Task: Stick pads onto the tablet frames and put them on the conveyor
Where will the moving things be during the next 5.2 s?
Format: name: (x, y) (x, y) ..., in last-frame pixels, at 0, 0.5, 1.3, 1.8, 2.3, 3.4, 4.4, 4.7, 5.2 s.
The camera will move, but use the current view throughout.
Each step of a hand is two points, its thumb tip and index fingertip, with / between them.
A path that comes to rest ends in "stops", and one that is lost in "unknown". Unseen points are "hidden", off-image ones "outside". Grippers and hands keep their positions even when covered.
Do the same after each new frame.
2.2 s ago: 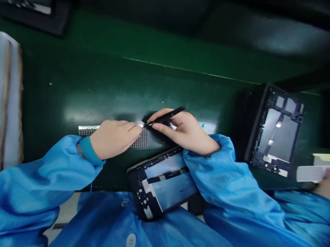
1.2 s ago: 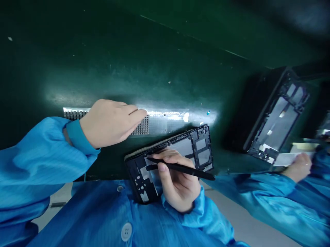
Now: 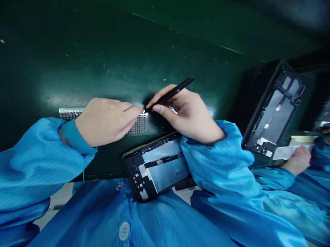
black tweezers: (170, 94) (188, 159) (172, 98) (230, 133) (216, 147) (230, 116) (169, 104) (169, 105) (265, 176)
black tablet frame: (160, 167) (160, 167) (160, 167) (160, 167) (160, 167) (160, 167) (160, 167) (160, 167) (188, 165)
left hand: (134, 116)/(134, 116) (134, 116)/(135, 114) (134, 116)/(134, 115) (134, 117)/(136, 113) (133, 117)/(135, 111) (134, 117)/(137, 113) (134, 116)/(137, 112) (134, 116)/(137, 113) (154, 162)/(149, 137)
right hand: (149, 109)/(153, 107) (163, 153)/(167, 150) (150, 111)/(149, 107) (197, 129)/(202, 127) (188, 140)/(192, 138) (195, 118)/(192, 117) (151, 115)/(148, 111) (148, 115)/(146, 113) (236, 168)/(239, 166)

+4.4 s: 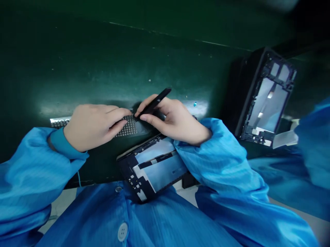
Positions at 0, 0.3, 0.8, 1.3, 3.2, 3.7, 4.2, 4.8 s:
black tweezers: (154, 104) (154, 104) (258, 166) (235, 174) hidden hidden hidden (152, 108)
black tablet frame: (155, 167) (155, 167) (173, 160) (176, 159) (267, 99) stops
black tablet frame: hidden hidden hidden hidden hidden hidden (184, 180) (153, 171)
left hand: (124, 118)/(129, 114) (124, 118)/(129, 115) (146, 161)/(141, 137) (153, 171)/(139, 135) unknown
right hand: (138, 116)/(137, 112) (135, 116)/(135, 114) (229, 160)/(232, 158) (212, 167)/(215, 166) unknown

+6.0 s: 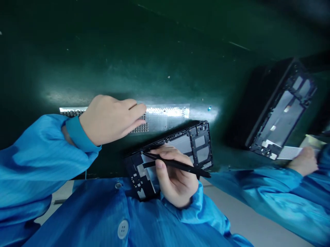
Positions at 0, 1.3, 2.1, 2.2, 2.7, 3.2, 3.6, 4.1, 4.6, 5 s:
black tweezers: (178, 165) (178, 107) (199, 149) (194, 120) (173, 112) (225, 144) (220, 148) (173, 114) (243, 140) (230, 140)
right hand: (157, 161)/(158, 157) (160, 124)/(158, 121) (161, 148)/(162, 142) (162, 131)/(160, 125) (154, 122)/(151, 118) (202, 140)/(206, 137) (189, 141)/(194, 136) (155, 125)/(151, 121) (211, 133)/(210, 131) (202, 136)/(202, 134)

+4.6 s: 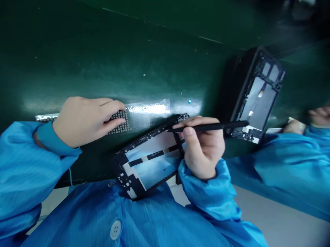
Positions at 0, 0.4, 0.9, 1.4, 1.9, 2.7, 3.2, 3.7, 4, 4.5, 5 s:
black tweezers: (210, 127) (203, 129) (149, 115) (198, 113) (224, 169) (170, 146) (158, 141) (158, 138) (156, 138) (158, 135) (188, 205)
black tablet frame: (153, 158) (153, 158) (153, 158) (153, 158) (153, 158) (153, 158) (153, 158) (153, 158) (153, 158) (153, 158) (166, 165)
left hand: (123, 116)/(120, 112) (123, 117)/(121, 112) (122, 116)/(122, 111) (123, 116)/(121, 111) (120, 115)/(113, 105) (124, 116)/(122, 108) (124, 116)/(125, 112) (122, 116)/(125, 111) (122, 116)/(125, 112) (123, 115)/(125, 111) (149, 181)/(144, 152)
right hand: (184, 124)/(184, 122) (179, 128)/(179, 126) (136, 124)/(132, 122) (175, 127)/(171, 124) (208, 165)/(208, 165) (154, 158)/(149, 153) (141, 149)/(135, 146) (142, 147)/(136, 144) (141, 147)/(135, 145) (145, 147)/(138, 145) (157, 196)/(175, 186)

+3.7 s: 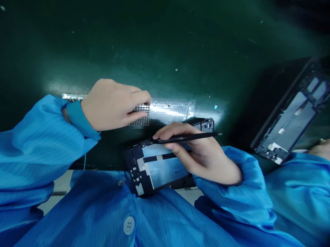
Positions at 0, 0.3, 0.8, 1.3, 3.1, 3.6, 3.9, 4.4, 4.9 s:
black tweezers: (186, 138) (183, 138) (190, 135) (198, 213) outside (186, 72) (179, 73) (192, 138) (163, 161)
black tablet frame: (166, 158) (166, 158) (166, 158) (177, 168) (294, 116) stops
black tablet frame: hidden hidden hidden hidden (190, 176) (152, 159) stops
left hand: (142, 110)/(144, 105) (142, 109)/(144, 106) (145, 108)/(145, 105) (165, 181)/(160, 151) (169, 167)/(163, 145) (135, 105)/(136, 106) (136, 105)/(136, 105) (138, 105)/(138, 107) (138, 106)/(141, 107)
right hand: (163, 145)/(159, 141) (162, 145)/(157, 142) (170, 145)/(164, 142) (162, 197)/(189, 192) unknown

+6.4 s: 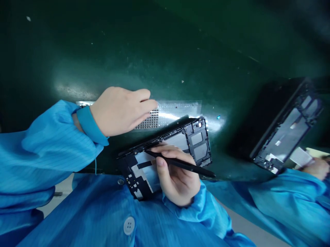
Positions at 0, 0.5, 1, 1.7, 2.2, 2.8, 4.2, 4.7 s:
black tweezers: (180, 163) (207, 137) (189, 90) (224, 143) (226, 137) (191, 94) (192, 96) (284, 155)
left hand: (146, 111)/(148, 109) (147, 111)/(148, 109) (146, 110)/(146, 108) (147, 111)/(148, 108) (146, 110)/(148, 109) (147, 111)/(149, 109) (148, 111)/(150, 108) (153, 128)/(151, 111)
right hand: (156, 159)/(159, 156) (165, 134)/(166, 126) (166, 106)/(163, 101) (192, 139)/(197, 136) (182, 129)/(185, 124) (166, 106)/(166, 103) (168, 109)/(167, 106) (248, 149)/(248, 145)

